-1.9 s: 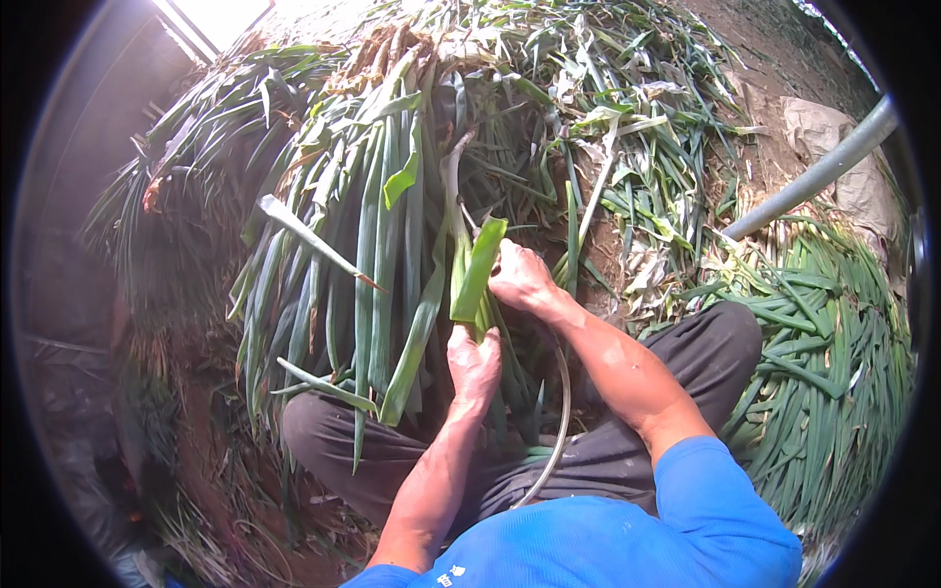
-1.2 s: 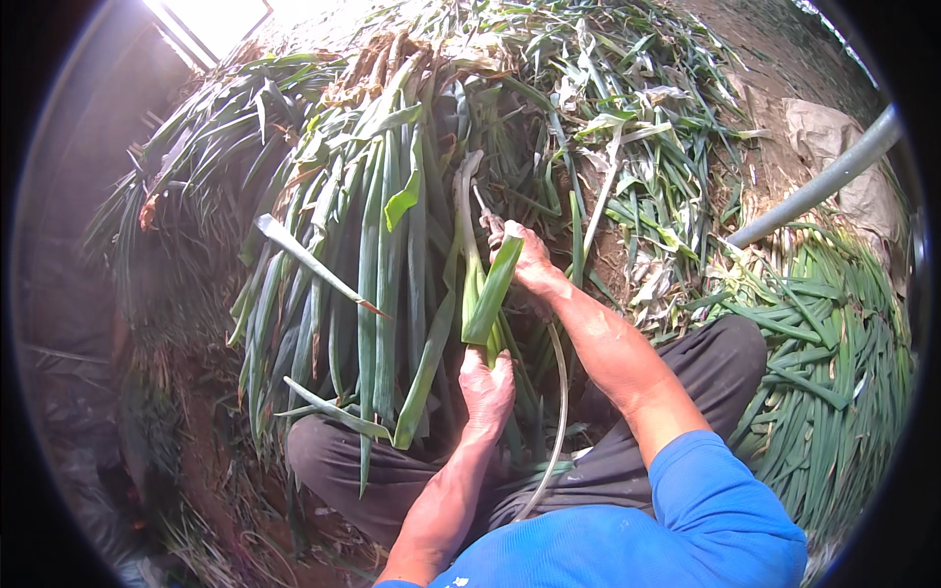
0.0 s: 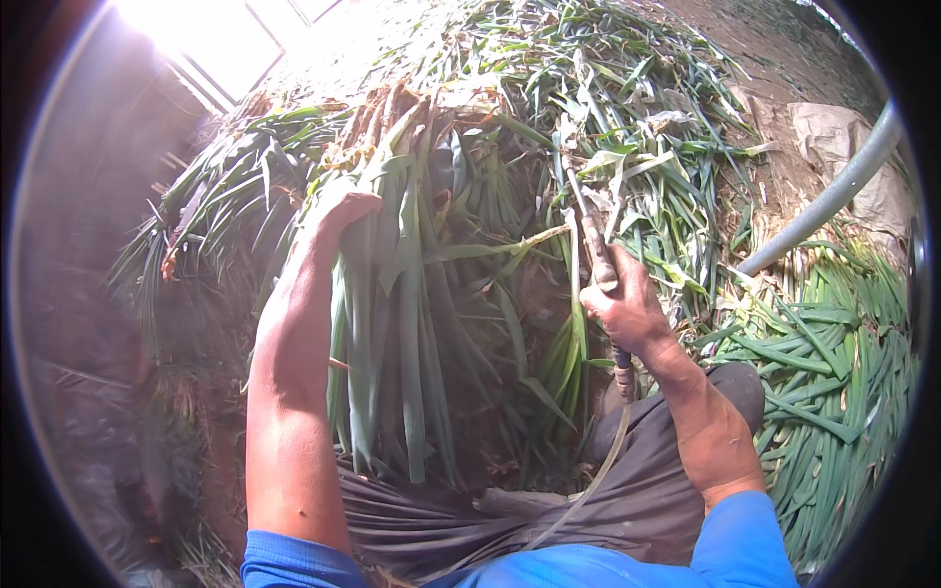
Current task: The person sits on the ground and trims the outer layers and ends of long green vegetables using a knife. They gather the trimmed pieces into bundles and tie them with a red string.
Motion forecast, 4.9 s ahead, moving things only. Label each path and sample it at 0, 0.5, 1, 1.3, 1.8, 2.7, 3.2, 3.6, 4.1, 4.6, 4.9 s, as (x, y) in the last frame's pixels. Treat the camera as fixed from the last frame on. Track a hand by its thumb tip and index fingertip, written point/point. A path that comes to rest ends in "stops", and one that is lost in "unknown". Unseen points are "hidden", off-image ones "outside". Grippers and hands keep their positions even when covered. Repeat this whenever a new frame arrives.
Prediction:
air blow gun with hose: (600, 262) (531, 303) (481, 330) (480, 349) (465, 250) (448, 210) (508, 192) (685, 237) (539, 297) (509, 304) (481, 335)
long green onion: (368, 206) (380, 248) (431, 302) (425, 309) (430, 298) (436, 301) (509, 313) (631, 338) (587, 309) stops
long green onion: hidden hidden hidden hidden hidden hidden (421, 207) (421, 207) (426, 220) (428, 268) (437, 317)
left hand: (396, 215)/(378, 207) (396, 277)/(369, 271) (449, 338)/(421, 333) (440, 336)/(428, 337) (433, 335)/(438, 344) (448, 350)/(442, 349) (464, 294)/(447, 273) (486, 308)/(464, 297) (434, 241)/(423, 226) (426, 298)/(423, 290) (446, 358)/(437, 344)
right hand: (590, 289)/(595, 271) (529, 333)/(539, 316) (488, 350)/(503, 329) (480, 350)/(488, 341) (452, 267)/(480, 254) (435, 233)/(446, 224) (491, 235)/(493, 208) (658, 251)/(661, 246) (527, 315)/(538, 306) (500, 330)/(509, 317) (485, 358)/(493, 342)

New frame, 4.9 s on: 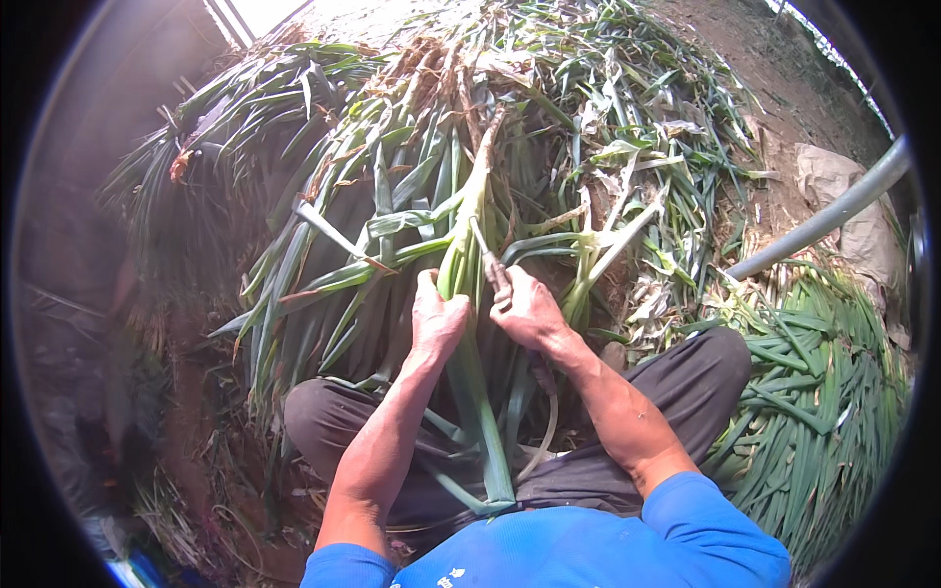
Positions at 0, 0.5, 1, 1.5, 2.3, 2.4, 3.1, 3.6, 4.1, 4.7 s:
air blow gun with hose: (497, 276) (501, 265) (498, 197) (519, 177) (618, 213) (668, 206) (749, 211) (624, 251) (513, 288) (506, 222)
long green onion: (460, 250) (460, 250) (456, 246) (465, 240) (581, 251) (630, 246) (701, 263) (612, 297) (589, 286) (589, 286)
long green onion: hidden hidden hidden hidden (496, 202) (496, 202) (477, 189) (466, 223) (469, 238) (472, 247)
left hand: (458, 296)/(448, 281) (460, 286)/(457, 276) (457, 294)/(456, 284) (460, 294)/(460, 285) (531, 309)/(526, 305) (492, 280)/(489, 282) (480, 215)/(468, 218) (460, 238)/(454, 250) (475, 253)/(474, 247) (473, 264)/(478, 259)
right hand: (499, 299)/(506, 286) (501, 277)/(507, 272) (494, 208)/(505, 207) (510, 190)/(519, 187) (596, 222)/(595, 208) (643, 212)/(644, 196) (722, 210)/(726, 183) (619, 250)/(631, 255) (516, 308)/(527, 295) (503, 236)/(515, 236)

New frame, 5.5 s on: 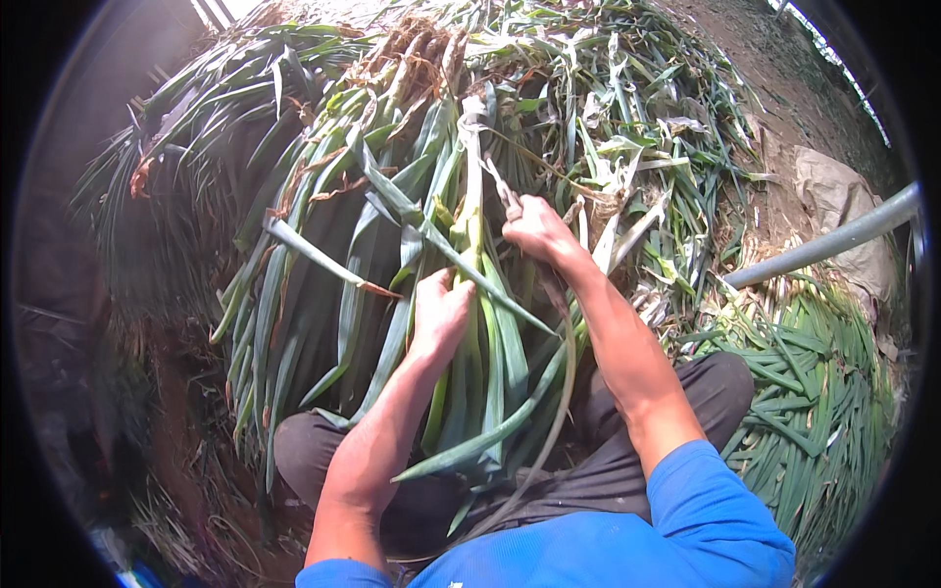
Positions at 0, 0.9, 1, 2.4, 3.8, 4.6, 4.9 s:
air blow gun with hose: (510, 203) (591, 285) (597, 278) (578, 309) (485, 272) (488, 209) (531, 232)
long green onion: (470, 265) (554, 286) (561, 282) (595, 277) stops
bunch of long green onions: hidden hidden hidden (440, 169) (444, 299) (449, 291) (488, 277)
left hand: (478, 283)/(479, 268) (548, 301)/(547, 286) (562, 306)/(561, 289) (464, 189)/(431, 162) (422, 283)/(464, 282) (426, 295)/(456, 293) (502, 316)/(507, 305)
right hand: (516, 224)/(524, 218) (567, 282)/(571, 280) (570, 278)/(573, 279) (556, 308)/(568, 309) (482, 299)/(483, 282) (463, 219)/(470, 213) (503, 254)/(506, 232)

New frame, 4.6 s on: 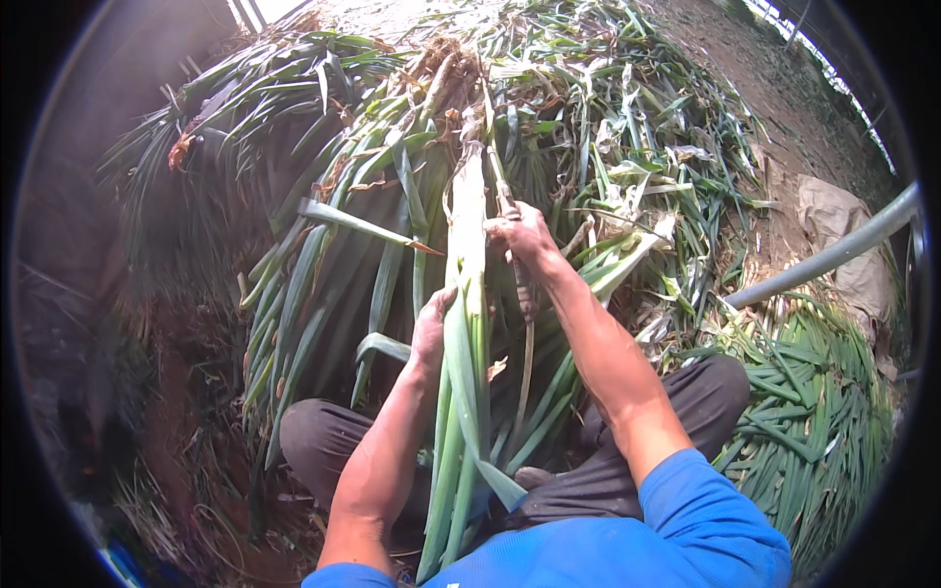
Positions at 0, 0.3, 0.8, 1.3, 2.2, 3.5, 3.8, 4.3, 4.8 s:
air blow gun with hose: (510, 216) (549, 235) (674, 237) (634, 276) (534, 326) (552, 273) (638, 259) (643, 260) (608, 273)
bunch of long green onions: (466, 294) (504, 282) (618, 253) (588, 296) (588, 296) (588, 296) hidden hidden hidden
thin green onion: hidden hidden (521, 176) (487, 160) (488, 322) (520, 349) (592, 298) (618, 327) hidden
left hand: (450, 287)/(477, 288) (520, 306)/(524, 300) (602, 246)/(610, 235) (501, 175)/(479, 166) (486, 315)/(489, 331) (516, 369)/(518, 381) (557, 320)/(544, 326) (432, 152)/(405, 137) (425, 143)/(417, 142)
right hand: (487, 223)/(493, 219) (523, 253)/(526, 236) (655, 242)/(660, 233) (611, 294)/(618, 274) (531, 351)/(539, 339) (538, 268)/(531, 268) (627, 243)/(624, 244) (623, 269)/(633, 261) (591, 294)/(598, 279)

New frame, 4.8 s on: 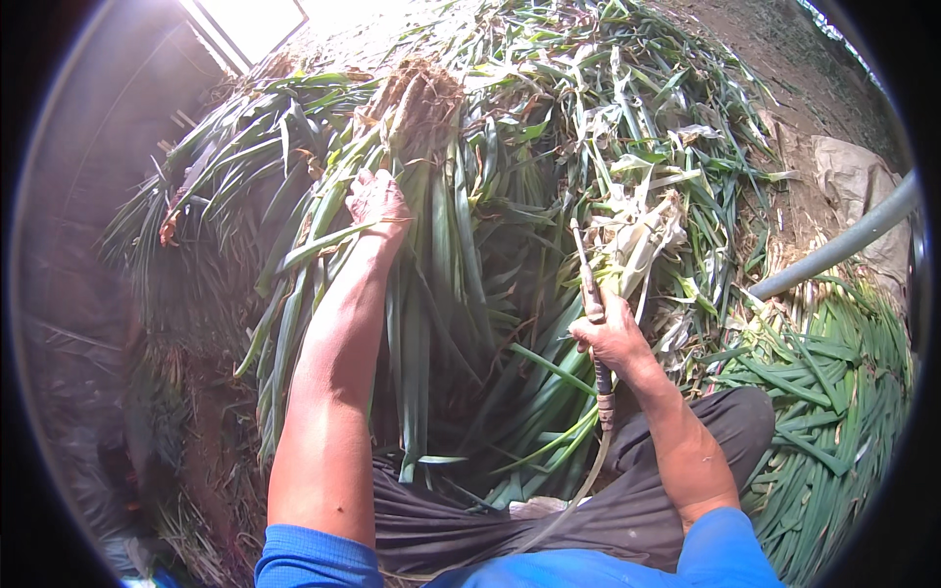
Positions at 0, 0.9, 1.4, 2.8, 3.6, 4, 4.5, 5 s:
air blow gun with hose: (594, 301) (535, 313) (504, 274) (455, 250) (624, 292) (543, 315) (475, 339) (455, 339)
long green onion: (379, 184) (498, 298) (448, 307) (445, 336) (595, 336) stops
long green onion: hidden hidden hidden hidden (308, 199) (375, 198) (366, 350) (376, 351)
left hand: (390, 186)/(383, 185) (479, 311)/(480, 296) (467, 362)/(467, 343) (447, 366)/(454, 370) (333, 187)/(319, 188) (386, 198)/(371, 188) (393, 326)/(397, 337) (420, 339)/(431, 335)
right hand: (576, 328)/(584, 308) (521, 337)/(527, 319) (487, 314)/(476, 263) (450, 250)/(471, 253) (604, 302)/(612, 289) (528, 346)/(532, 323) (479, 373)/(481, 345) (461, 363)/(467, 345)

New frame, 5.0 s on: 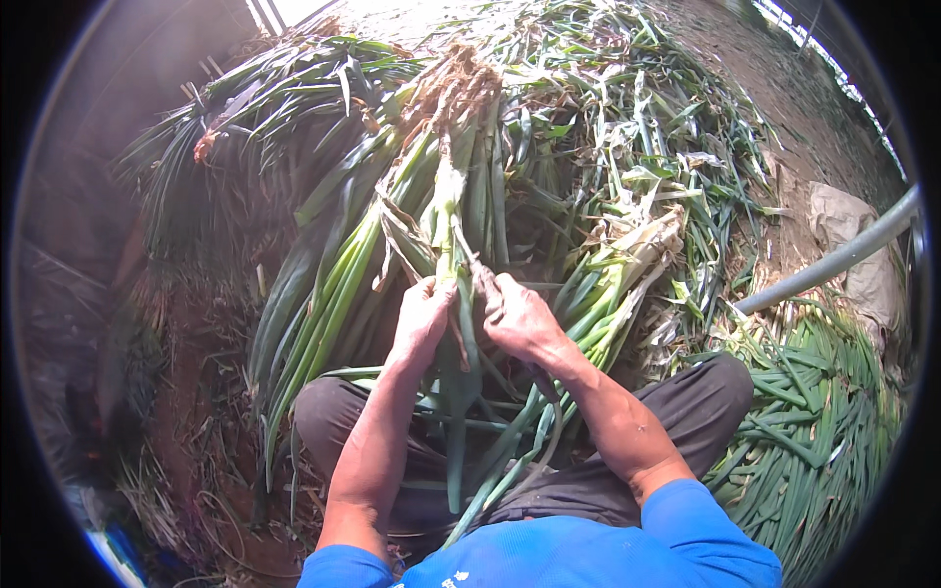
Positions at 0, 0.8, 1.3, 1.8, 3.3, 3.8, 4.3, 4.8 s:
air blow gun with hose: (487, 287) (460, 164) (472, 197) (623, 213) (481, 185) (511, 161) (675, 221) (587, 236)
long green onion: (447, 257) (425, 227) (447, 237) (571, 273) (580, 218) (580, 218) hidden hidden
bunch of long green onions: (357, 257) (357, 257) (357, 257) (384, 240) (404, 218) (418, 228) (618, 291) (605, 304)
left hand: (452, 283)/(459, 283) (435, 295)/(444, 295) (463, 305)/(460, 304) (387, 258)/(367, 244) (410, 231)/(412, 238) (422, 251)/(418, 249) (452, 172)/(449, 177) (438, 174)/(431, 169)
right hand: (490, 308)/(495, 295) (452, 170)/(460, 172) (449, 207)/(453, 197) (599, 215)/(605, 205) (473, 196)/(482, 196) (492, 166)/(491, 165) (659, 220)/(662, 229) (566, 244)/(579, 241)

